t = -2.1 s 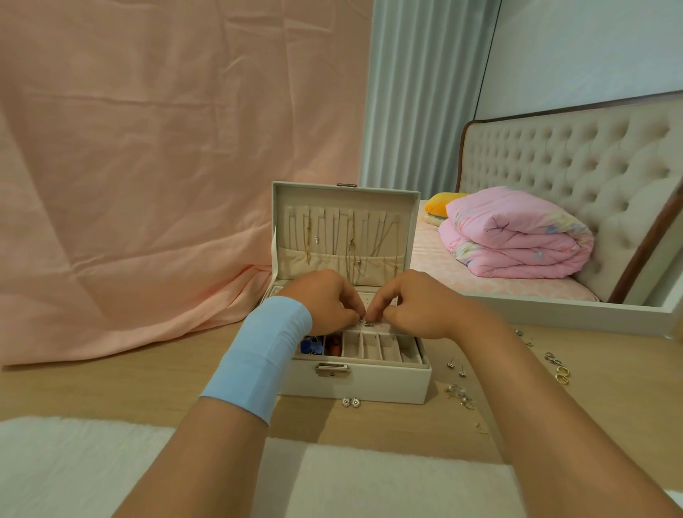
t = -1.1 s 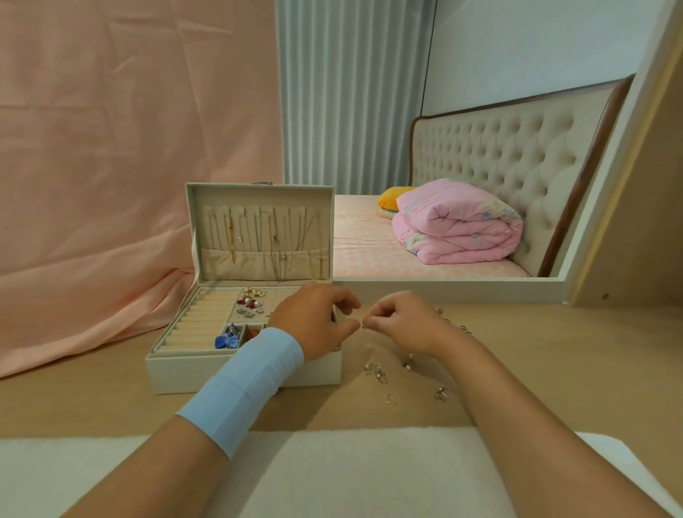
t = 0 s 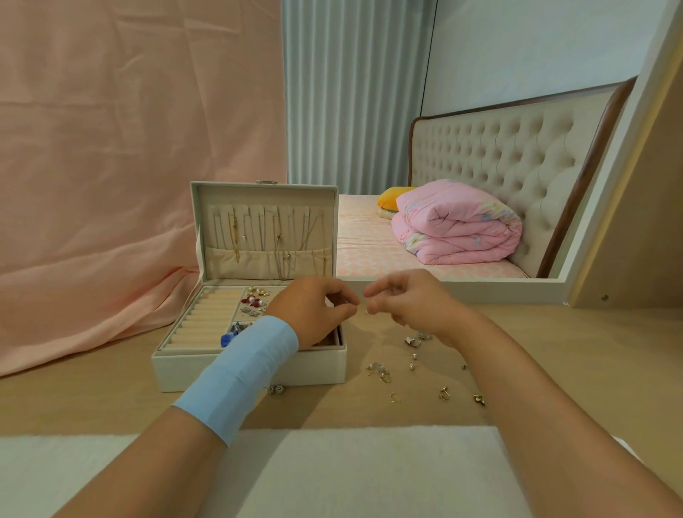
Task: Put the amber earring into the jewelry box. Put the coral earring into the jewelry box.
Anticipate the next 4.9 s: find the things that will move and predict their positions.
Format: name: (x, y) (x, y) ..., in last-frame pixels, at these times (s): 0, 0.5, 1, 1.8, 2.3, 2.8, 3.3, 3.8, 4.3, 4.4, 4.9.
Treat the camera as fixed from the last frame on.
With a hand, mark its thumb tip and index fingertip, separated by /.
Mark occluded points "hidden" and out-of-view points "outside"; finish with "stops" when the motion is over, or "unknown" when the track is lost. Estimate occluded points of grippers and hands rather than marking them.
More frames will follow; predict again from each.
small silver stud earring: (359, 305) (311, 271) hidden hidden (275, 268) (315, 284) (323, 289) stops
small silver stud earring: (367, 307) (314, 272) hidden hidden (264, 270) (271, 271) (285, 275) (296, 265) (322, 279) (326, 289) (326, 295)
left hand: (354, 304)/(359, 302) (311, 274)/(314, 273) (265, 263)/(263, 265) (259, 258)/(261, 265) (261, 267)/(262, 265) (261, 267)/(269, 261) (278, 274)/(278, 273) (292, 256)/(292, 265) (307, 273)/(308, 280) (309, 288)/(311, 292) (308, 301)/(313, 299)
right hand: (368, 307)/(365, 297) (312, 263)/(316, 257) (260, 258)/(255, 256) (259, 260)/(255, 253) (274, 264)/(273, 262) (316, 283)/(314, 286) (323, 285)/(319, 288) (289, 273)/(283, 259) (320, 282)/(317, 279) (323, 289)/(319, 287) (331, 290)/(318, 296)

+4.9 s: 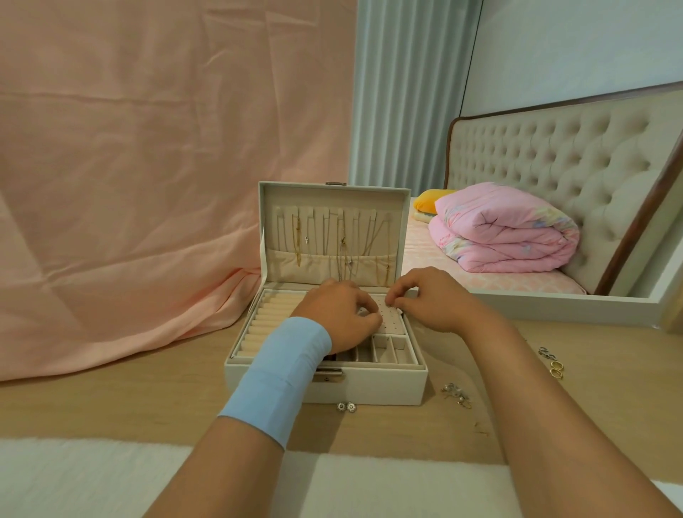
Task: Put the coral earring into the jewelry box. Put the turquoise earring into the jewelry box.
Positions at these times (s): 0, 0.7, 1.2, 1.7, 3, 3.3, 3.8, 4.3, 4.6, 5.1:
amber gold stud earring: (509, 329) (509, 329) (509, 329) (502, 328) (468, 288) (405, 280) (323, 261) (334, 289) (328, 302) (325, 305)
amber gold stud earring: (503, 328) (503, 328) (503, 328) (502, 329) (476, 288) (412, 278) (317, 259) (316, 288) (311, 284) (315, 268)
left hand: (377, 312)/(379, 309) (452, 313)/(454, 307) (473, 318)/(480, 305) (469, 326)/(470, 325) (436, 289)/(441, 287) (384, 279)/(390, 278) (323, 261)/(328, 267) (320, 288)/(323, 283) (317, 283)/(312, 286) (319, 266)/(312, 273)
right hand: (397, 300)/(386, 307) (506, 313)/(483, 311) (497, 325)/(481, 309) (489, 324)/(474, 316) (448, 280)/(442, 289) (395, 273)/(391, 287) (327, 270)/(318, 254) (334, 288)/(331, 289) (327, 300)/(328, 299) (341, 287)/(326, 282)

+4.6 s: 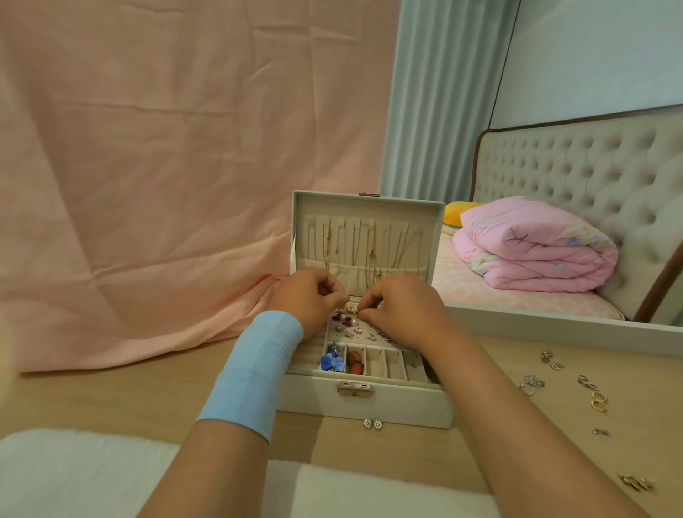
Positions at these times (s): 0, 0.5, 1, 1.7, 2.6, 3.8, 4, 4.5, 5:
amber gold stud earring: (346, 296) (350, 281) (361, 281) (368, 294) (369, 320) (366, 319) (367, 322) (377, 328) (377, 328)
left hand: (347, 293)/(341, 297) (350, 276)/(343, 283) (359, 269)/(365, 278) (364, 289)/(366, 301) (348, 314)/(368, 315) (348, 315)/(367, 318) (348, 315)/(365, 318) (362, 309)/(375, 308) (492, 372)/(496, 365)
right hand: (355, 311)/(356, 310) (370, 299)/(354, 293) (361, 268)/(361, 279) (370, 292)/(368, 289) (371, 322)/(371, 319) (365, 321)/(365, 321) (368, 322)/(367, 323) (401, 299)/(379, 300) (523, 383)/(505, 381)

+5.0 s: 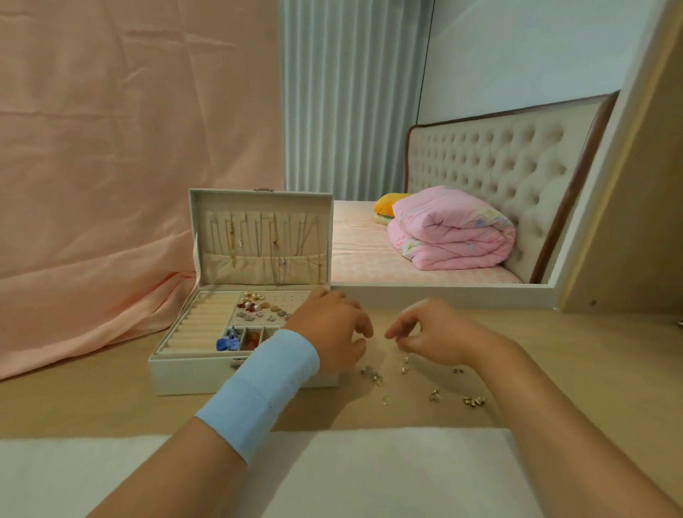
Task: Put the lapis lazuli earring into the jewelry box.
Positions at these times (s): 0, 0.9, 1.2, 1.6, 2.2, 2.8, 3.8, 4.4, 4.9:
pale dangling earrings: (371, 375) (367, 356) (351, 326) (285, 314) (266, 314) (269, 343) hidden hidden hidden
pearl stud earring: (407, 360) hidden hidden hidden hidden hidden (414, 361) (397, 337) (327, 291)
pearl stud earring: (404, 370) hidden hidden hidden hidden hidden (407, 363) (391, 339) (299, 287)
left hand: (368, 334)/(376, 328) (357, 327)/(363, 321) (311, 305)/(319, 306) (257, 301)/(260, 295) (269, 305)/(262, 303) (264, 313)/(267, 315) (412, 362)/(409, 356) (387, 335)/(387, 336) (296, 289)/(297, 295)
right hand: (398, 340)/(384, 340) (369, 358)/(367, 360) (350, 322)/(346, 315) (285, 306)/(279, 308) (261, 312)/(259, 295) (288, 306)/(277, 297) (407, 357)/(402, 360) (390, 337)/(384, 336) (332, 294)/(327, 295)

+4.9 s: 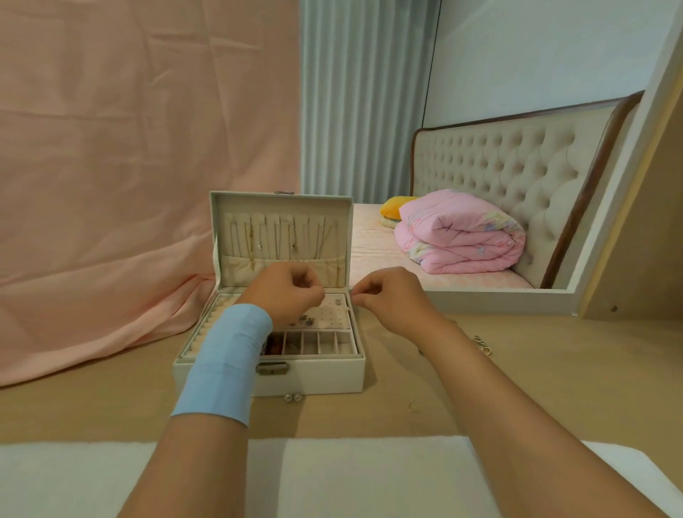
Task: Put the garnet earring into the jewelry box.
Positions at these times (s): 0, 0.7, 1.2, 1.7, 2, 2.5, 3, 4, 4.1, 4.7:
pearl stud earring: (351, 295) (337, 305) stops
pearl stud earring: (322, 290) (316, 277) (333, 280) (334, 287) (336, 307) stops
left hand: (318, 293)/(320, 298) (318, 276)/(320, 269) (331, 280)/(330, 276) (330, 280)/(335, 290) (321, 306)/(336, 308) (322, 312)/(337, 310) (324, 313)/(338, 308) (292, 405)/(307, 392) (291, 403)/(304, 393) (286, 401)/(292, 398)
right hand: (353, 298)/(349, 299) (341, 299)/(333, 301) (340, 282)/(334, 274) (338, 289)/(335, 285) (338, 303)/(335, 304) (343, 304)/(331, 303) (346, 305)/(334, 304) (302, 399)/(284, 394) (303, 398)/(291, 392) (309, 407)/(303, 411)

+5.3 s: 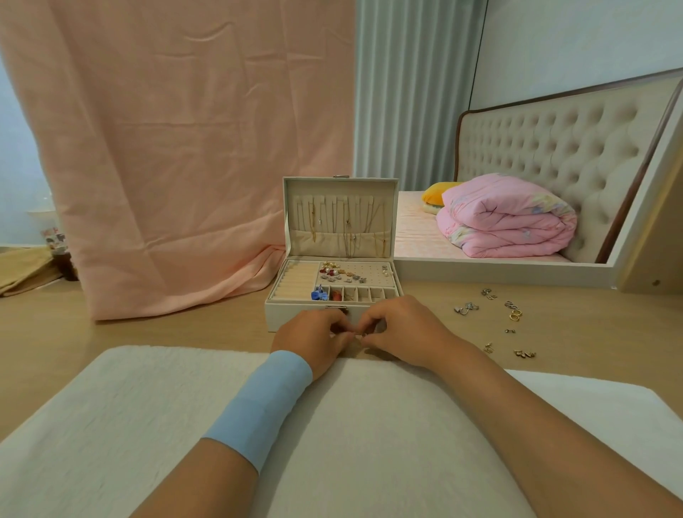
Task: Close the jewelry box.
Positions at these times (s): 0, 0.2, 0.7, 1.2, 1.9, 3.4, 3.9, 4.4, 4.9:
round white stud earring: (359, 336) (363, 317) (376, 240) (356, 229) (329, 235) (341, 256) (338, 265) stops
round white stud earring: (353, 336) (357, 318) (372, 241) (353, 234) (327, 238) (329, 242) (334, 233) (346, 254) (345, 263)
left hand: (352, 330)/(354, 331) (358, 317)/(360, 316) (375, 239)/(376, 239) (355, 234)/(357, 239) (333, 236)/(334, 239) (329, 239)/(328, 235) (334, 231)/(333, 231) (325, 254)/(340, 255) (331, 260)/(342, 256)
right hand: (359, 342)/(355, 333) (360, 318)/(361, 304) (372, 240)/(375, 238) (355, 238)/(354, 227) (328, 237)/(329, 235) (343, 253)/(339, 253) (334, 237)/(331, 229) (346, 254)/(345, 252) (345, 263)/(344, 262)

